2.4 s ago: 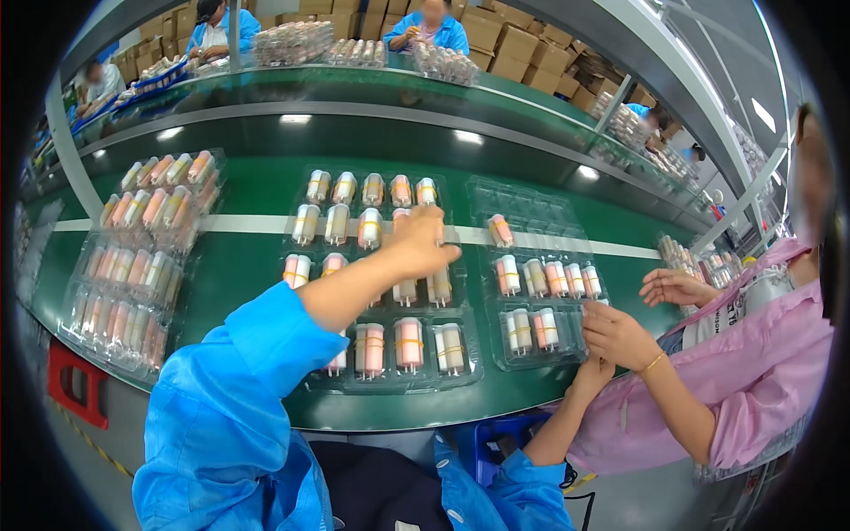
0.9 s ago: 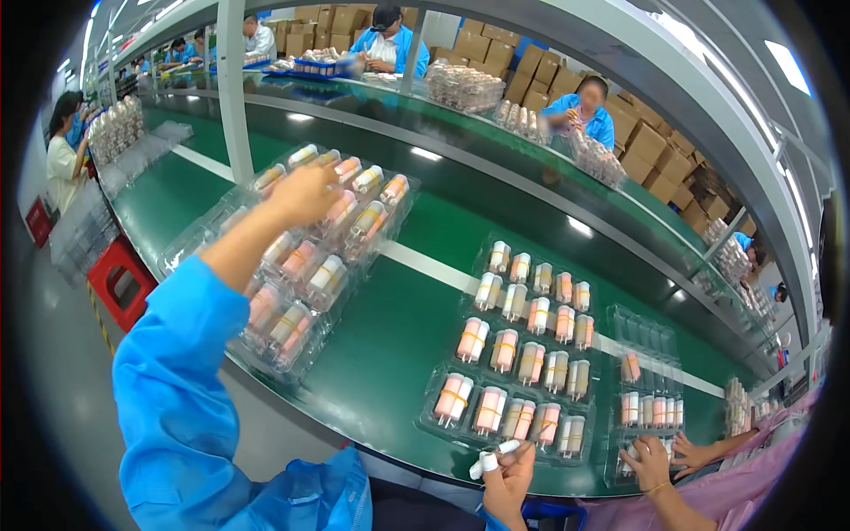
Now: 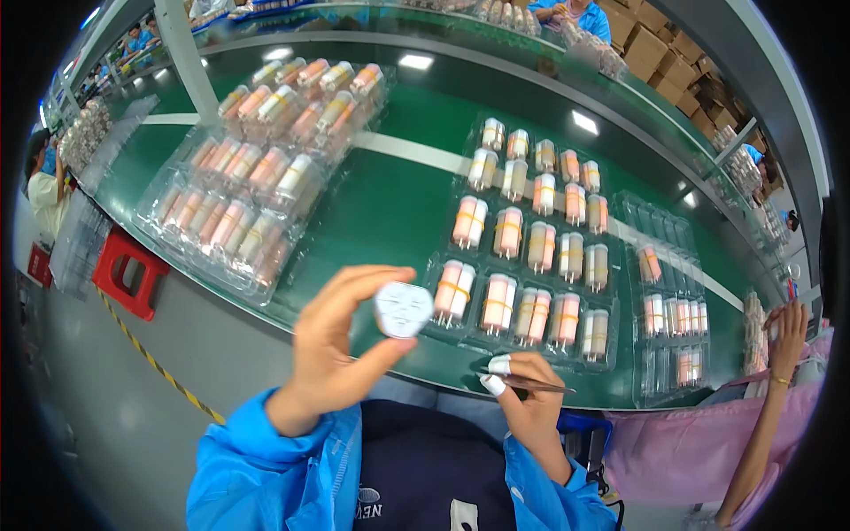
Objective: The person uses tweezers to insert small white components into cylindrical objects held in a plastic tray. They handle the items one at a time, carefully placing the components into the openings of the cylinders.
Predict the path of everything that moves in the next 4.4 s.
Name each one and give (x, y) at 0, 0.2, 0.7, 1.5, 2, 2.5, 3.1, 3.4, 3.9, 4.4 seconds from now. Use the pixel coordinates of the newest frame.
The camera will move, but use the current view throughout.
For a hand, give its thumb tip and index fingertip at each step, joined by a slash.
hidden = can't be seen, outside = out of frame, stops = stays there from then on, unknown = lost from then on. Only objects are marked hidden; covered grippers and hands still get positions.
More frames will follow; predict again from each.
metal tweezers: (526, 382) (532, 388) (561, 382) (558, 376) (552, 375) (555, 370) (574, 370) (557, 379) (554, 369) (556, 368)
rubber-banded bundle of three cylinders: (404, 309) (448, 337) (470, 377) (469, 375) (466, 373) (465, 371) stops
left hand: (408, 343)/(403, 279) (445, 359)/(446, 306) (464, 391)/(482, 335) (469, 396)/(484, 332) (465, 394)/(480, 332) (463, 391)/(480, 335) (462, 391)/(474, 336) (459, 385)/(473, 346) (456, 381)/(473, 343) (457, 382)/(474, 339)
right hand: (487, 381)/(495, 364) (498, 382)/(505, 364) (511, 390)/(527, 363) (506, 379)/(518, 354) (506, 374)/(517, 355) (501, 368)/(506, 356) (530, 371)/(540, 348) (504, 374)/(516, 354) (503, 368)/(512, 349) (508, 367)/(517, 350)

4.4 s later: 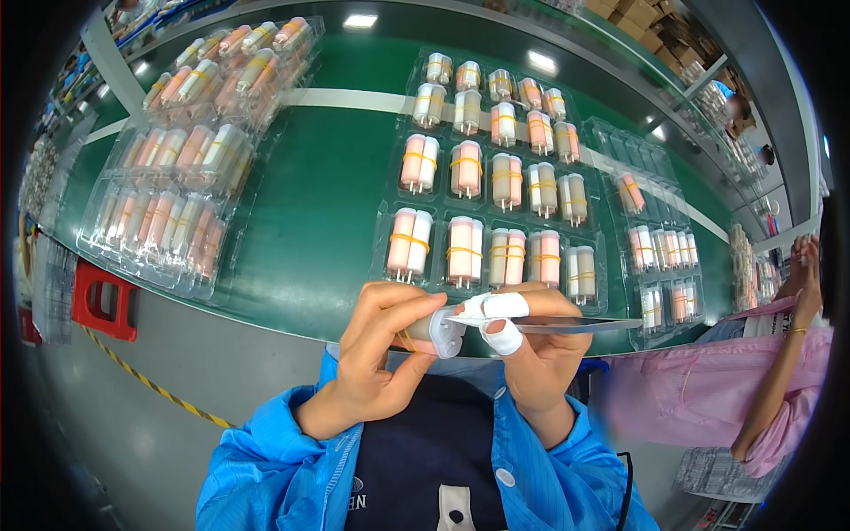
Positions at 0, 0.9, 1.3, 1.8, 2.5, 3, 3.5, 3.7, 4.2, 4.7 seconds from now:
metal tweezers: (545, 324) (542, 326) (548, 323) (546, 335) (536, 346) hidden hidden hidden (537, 335) (534, 333)
rubber-banded bundle of three cylinders: (432, 333) (431, 330) (433, 338) (422, 327) (422, 330) (399, 325) (409, 343) (415, 336) stops
left hand: (430, 350)/(439, 298) (430, 344)/(438, 294) (431, 349)/(442, 303) (437, 361)/(427, 289) (440, 357)/(429, 294) (410, 364)/(405, 283) (427, 372)/(407, 305) (431, 357)/(413, 308) (425, 350)/(424, 302) (423, 342)/(421, 301)
right hand: (485, 329)/(493, 307) (479, 327)/(489, 308) (473, 329)/(475, 312) (478, 335)/(487, 308) (462, 332)/(470, 312) (673, 459)/(662, 436) (725, 481)/(736, 450) (551, 418)/(557, 364) (471, 340)/(481, 312) (469, 333)/(476, 311)

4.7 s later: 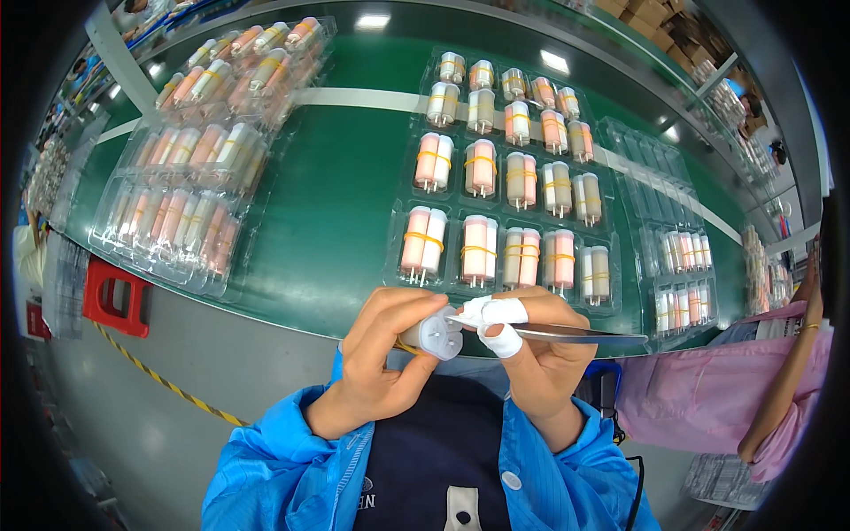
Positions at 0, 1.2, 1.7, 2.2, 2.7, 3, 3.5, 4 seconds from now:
metal tweezers: (547, 333) (578, 307) (572, 329) (553, 341) (553, 333) (551, 331) (546, 333) (554, 313)
right hand: (482, 332)/(489, 310) (526, 316)/(530, 294) (518, 332)/(528, 301) (489, 340)/(499, 315) (489, 333)/(497, 310) (489, 331)/(497, 308) (482, 329)/(491, 311) (485, 327)/(485, 311)

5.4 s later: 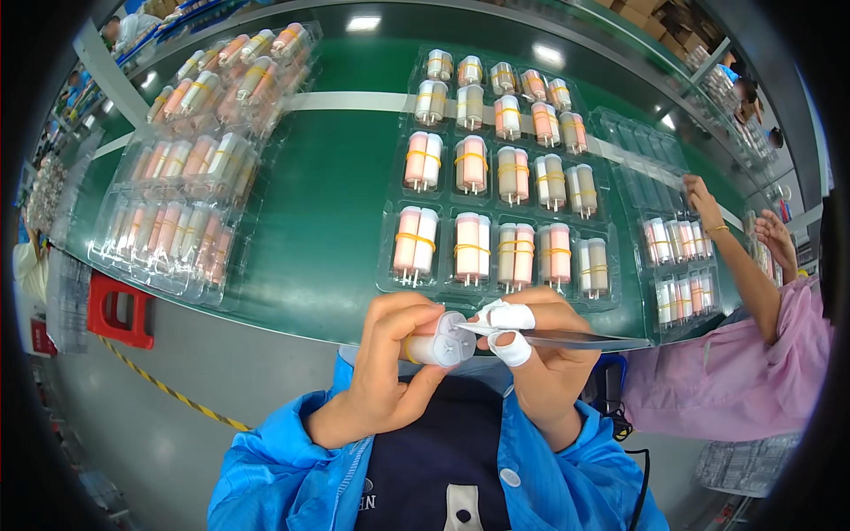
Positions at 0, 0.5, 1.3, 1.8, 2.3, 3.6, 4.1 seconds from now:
metal tweezers: (555, 339) (545, 336) (538, 334) (543, 315) (544, 329) (536, 347) (541, 329)
rubber-banded bundle of three cylinders: (440, 341) (436, 340) (430, 336) (433, 341) (426, 336) (423, 343) (424, 348)
left hand: (446, 357)/(433, 310) (444, 353)/(432, 307) (438, 347)/(429, 306) (427, 347)/(437, 315) (436, 348)/(419, 304) (440, 355)/(420, 316) (435, 355)/(431, 322)
right hand: (489, 340)/(499, 312) (479, 338)/(486, 312) (470, 334)/(477, 313) (474, 329)/(470, 316) (482, 333)/(489, 310) (467, 348)/(469, 324) (468, 341)/(463, 324)

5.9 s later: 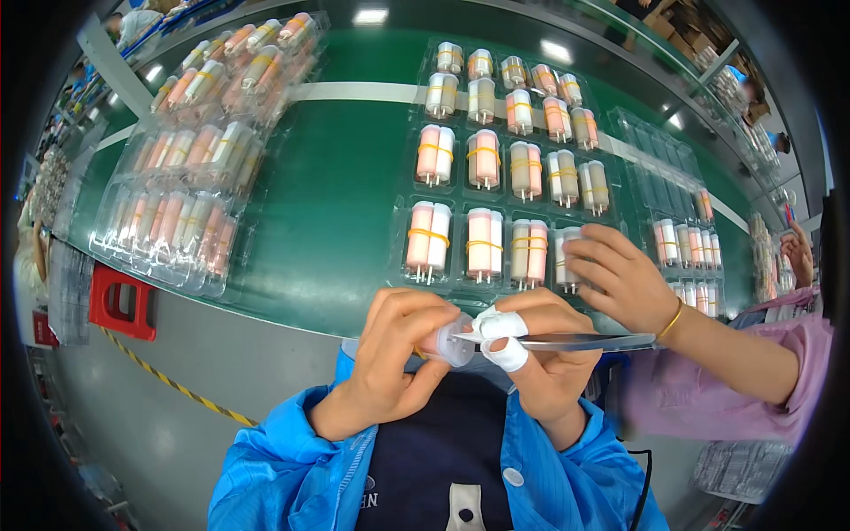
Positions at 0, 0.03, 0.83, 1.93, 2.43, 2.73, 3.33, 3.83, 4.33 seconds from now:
metal tweezers: (555, 341) (555, 339) (551, 337) (548, 338) (553, 312) (568, 318) (552, 338) (548, 333) (579, 288)
rubber-banded bundle of three cylinders: (444, 340) (443, 340) (441, 336) (439, 330) (442, 335) (435, 332) (439, 336) (437, 332) (406, 327)
left hand: (446, 352)/(454, 309) (446, 351)/(454, 309) (442, 347)/(451, 307) (442, 339)/(446, 302) (440, 345)/(454, 305) (453, 356)/(441, 302) (448, 348)/(445, 308) (445, 344)/(445, 306) (418, 368)/(414, 291)
right hand: (486, 347)/(492, 322) (488, 346)/(494, 321) (486, 340)/(493, 319) (478, 335)/(483, 317) (482, 331)/(482, 313) (504, 330)/(512, 306) (484, 338)/(488, 317) (480, 335)/(479, 320) (598, 284)/(557, 279)

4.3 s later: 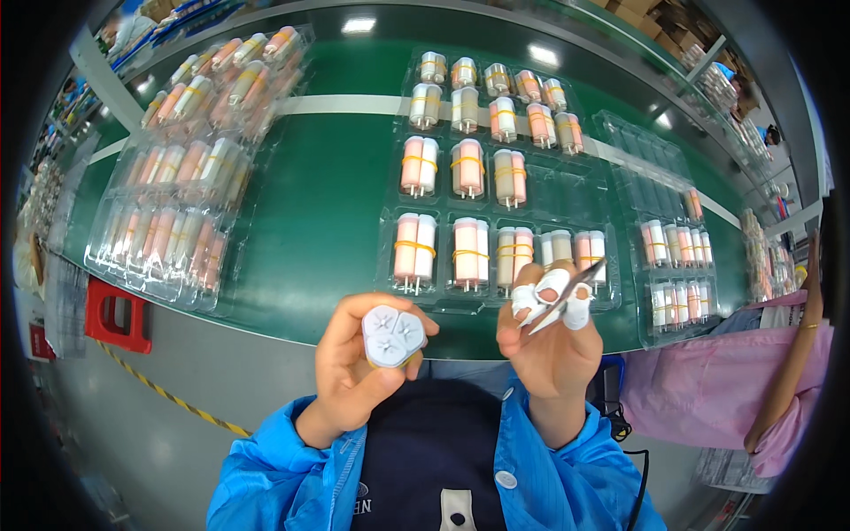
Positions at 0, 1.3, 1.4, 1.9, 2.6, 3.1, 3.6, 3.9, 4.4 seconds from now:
rubber-banded bundle of three cylinders: (393, 337) (412, 355) (419, 354) (482, 352) (676, 305) (713, 294) stops
left hand: (406, 377)/(400, 302) (438, 396)/(431, 320) (442, 396)/(432, 321) (476, 380)/(459, 315) (416, 349)/(418, 326) (446, 354)/(452, 334) (471, 360)/(480, 337) (447, 354)/(454, 331) (278, 291)/(268, 272)
right hand: (583, 291)/(541, 286) (484, 361)/(491, 330) (468, 373)/(478, 331) (475, 385)/(504, 321) (661, 320)/(685, 303) (710, 300)/(724, 290) (710, 293)/(719, 286) (707, 294)/(717, 289) (699, 315)/(712, 310)

